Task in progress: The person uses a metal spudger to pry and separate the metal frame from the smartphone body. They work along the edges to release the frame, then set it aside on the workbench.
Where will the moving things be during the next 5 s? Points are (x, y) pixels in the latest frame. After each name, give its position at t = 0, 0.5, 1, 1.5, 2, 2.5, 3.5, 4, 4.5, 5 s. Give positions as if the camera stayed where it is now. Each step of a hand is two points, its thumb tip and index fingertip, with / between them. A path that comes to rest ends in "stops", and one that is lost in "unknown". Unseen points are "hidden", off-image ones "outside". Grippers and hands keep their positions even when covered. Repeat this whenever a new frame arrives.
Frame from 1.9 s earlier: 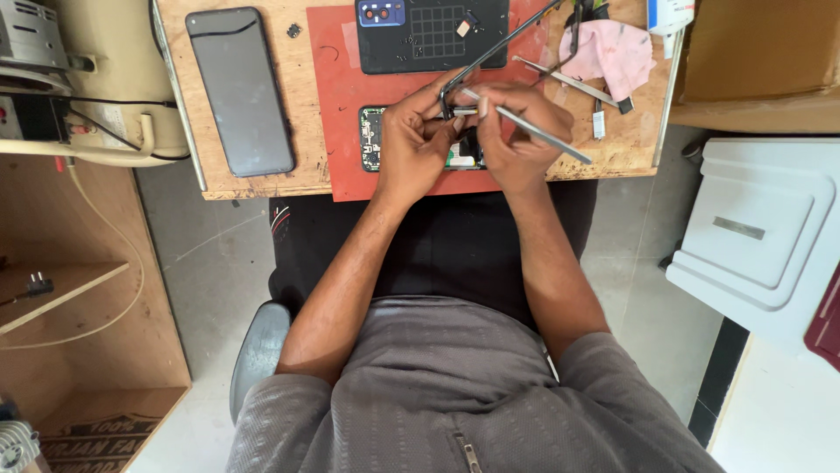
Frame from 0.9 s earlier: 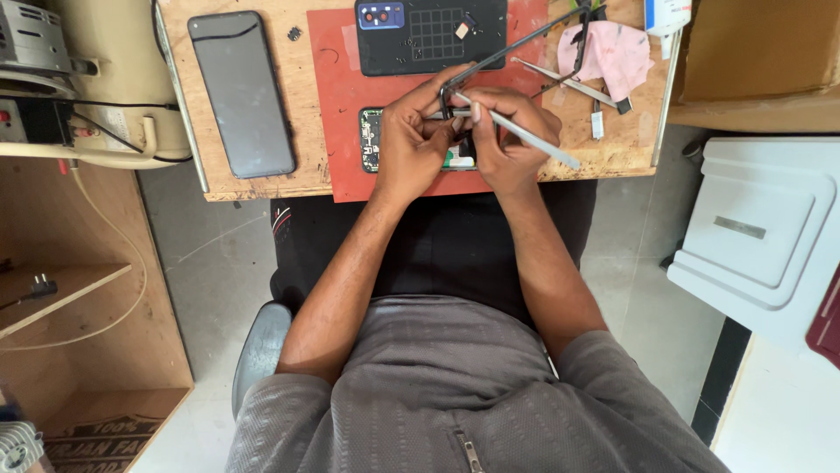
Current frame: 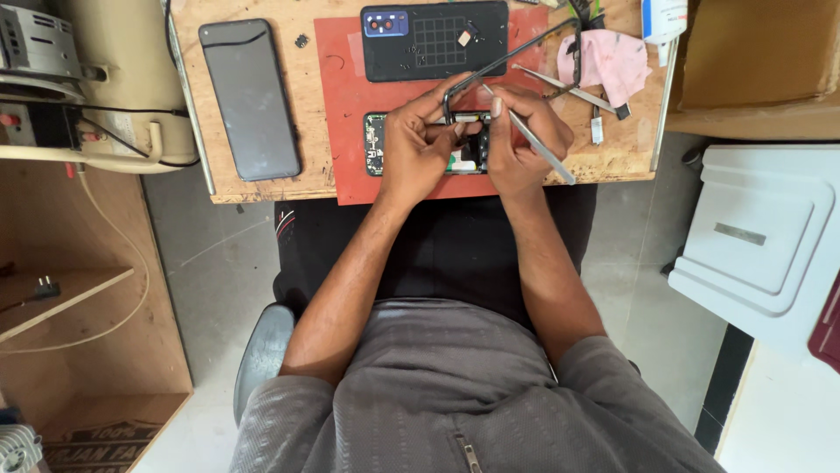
long metal spudger: (529, 135) (539, 126) (544, 98) (536, 124) (514, 148) (525, 134) (525, 137) (508, 151) stops
right hand: (494, 97)/(493, 92) (499, 101)/(497, 101) (504, 89)/(501, 94) (500, 102)/(499, 101) (477, 117)/(479, 110) (486, 107)/(490, 103) (488, 104)/(493, 100) (480, 114)/(486, 112) stops

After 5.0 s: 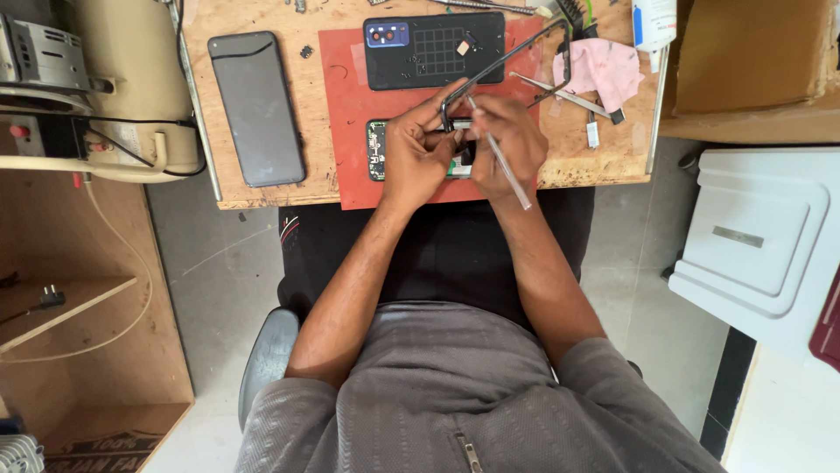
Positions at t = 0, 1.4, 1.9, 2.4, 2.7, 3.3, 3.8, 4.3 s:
thin black phone frame: (508, 76) (512, 79) (506, 77) (511, 82) (516, 93) (519, 101) (522, 134) (526, 160)
long metal spudger: (501, 155) (518, 149) (522, 136) (509, 118) (510, 124) (600, 92) (639, 128) (666, 171)
left hand: (455, 135)/(464, 78) (455, 135)/(466, 81) (455, 133)/(465, 79) (455, 137)/(468, 84) (458, 140)/(471, 88) (457, 140)/(468, 87) (450, 152)/(467, 95) (448, 171)/(469, 117)
right hand: (477, 117)/(481, 114) (484, 115)/(487, 111) (492, 105)/(493, 100) (481, 91)/(486, 71) (492, 101)/(491, 90) (561, 81)/(601, 54) (600, 92)/(607, 81) (622, 132)/(630, 120)

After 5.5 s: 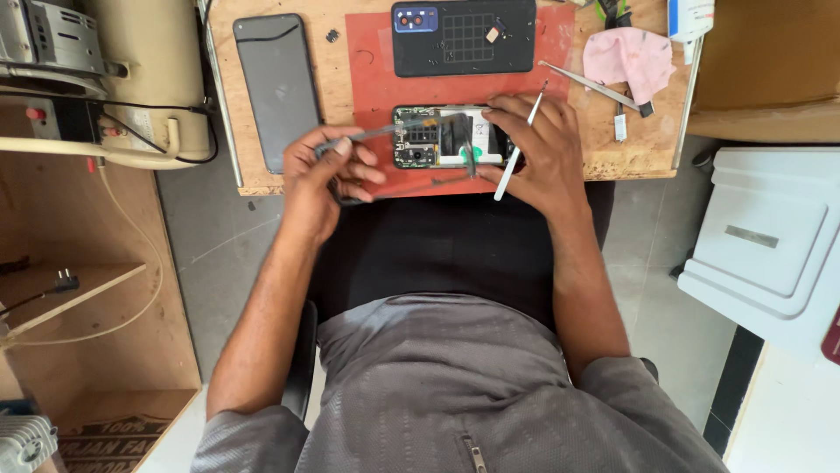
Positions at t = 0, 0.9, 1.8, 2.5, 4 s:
thin black phone frame: (398, 160) (479, 156) (482, 124) (465, 194) (470, 187)
long metal spudger: (520, 142) (639, 162) (545, 186) (568, 217) (490, 186)
opened smartphone body with exposed circuits: (455, 137) (491, 118) stops
left hand: (343, 139)/(359, 133) (449, 147)/(437, 117) (486, 202)/(445, 125) (422, 231)/(436, 178) (422, 229)/(423, 186)
right hand: (477, 172)/(489, 114) (674, 172)/(623, 117) (514, 160)/(520, 151) (537, 180)/(543, 171) (446, 166)/(447, 162)

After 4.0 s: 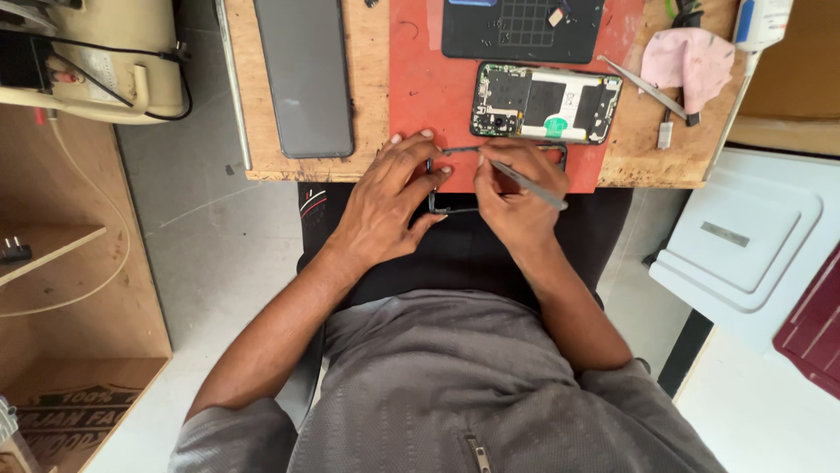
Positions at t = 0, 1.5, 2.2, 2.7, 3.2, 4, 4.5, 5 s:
long metal spudger: (521, 180) (532, 167) (501, 183) (504, 191) (497, 210) (540, 187) (555, 178) (534, 164)
right hand: (474, 154)/(477, 150) (484, 145)/(492, 148) (469, 155)/(474, 157) (465, 157)/(472, 158) (467, 168)/(475, 167) (502, 152)/(508, 154) (503, 150)/(505, 151) (501, 151)/(502, 152)

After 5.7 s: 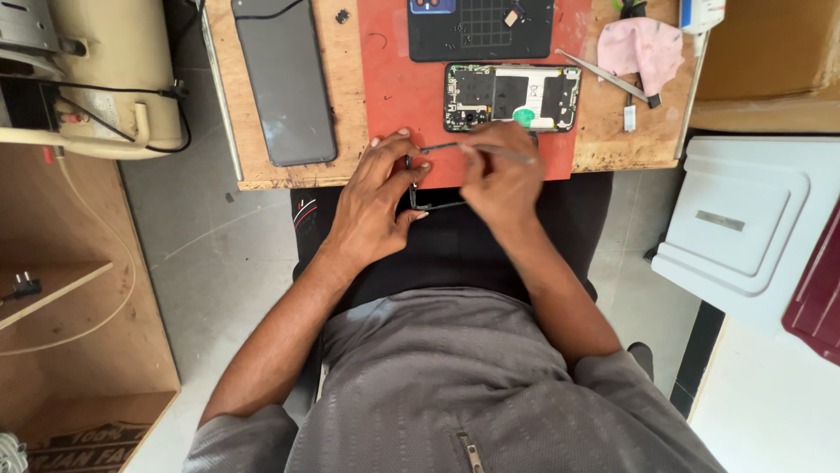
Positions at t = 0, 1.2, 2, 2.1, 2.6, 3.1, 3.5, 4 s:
long metal spudger: (499, 152) (532, 152) (514, 146) (553, 148) (468, 172) (490, 163) (493, 172) (446, 184)
right hand: (470, 149)/(471, 149) (510, 136)/(515, 138) (492, 139)/(490, 142) (504, 130)/(507, 134) (465, 150)/(460, 149) (452, 144)/(452, 146) (458, 148)/(454, 147) (445, 155)/(441, 153)

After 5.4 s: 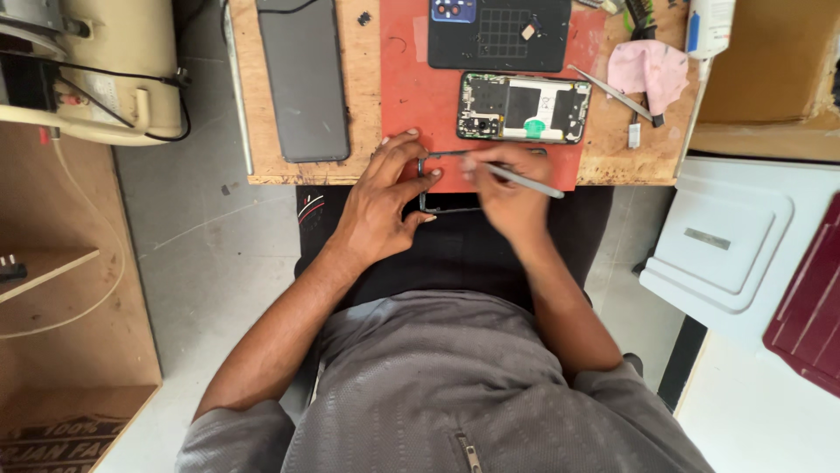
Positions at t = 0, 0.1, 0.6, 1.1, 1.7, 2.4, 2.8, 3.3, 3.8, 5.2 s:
long metal spudger: (514, 177) (497, 174) (542, 154) (523, 154) (507, 159) (544, 163) (547, 165) (561, 155) (508, 166) (564, 163)
left hand: (427, 220)/(441, 177) (429, 220)/(442, 177) (426, 219)/(439, 177) (426, 217)/(439, 176) (425, 219)/(439, 176) (426, 220)/(438, 177) (431, 177)/(434, 167) (438, 161)/(439, 150) (441, 163)/(448, 146) (464, 154)/(449, 153)
right hand: (469, 156)/(469, 156) (466, 160)/(465, 160) (488, 143)/(485, 147) (486, 148)/(486, 152) (482, 150)/(480, 153) (515, 149)/(513, 152) (508, 152)/(506, 153) (503, 148)/(500, 150) (476, 159)/(474, 158) (529, 143)/(526, 148)

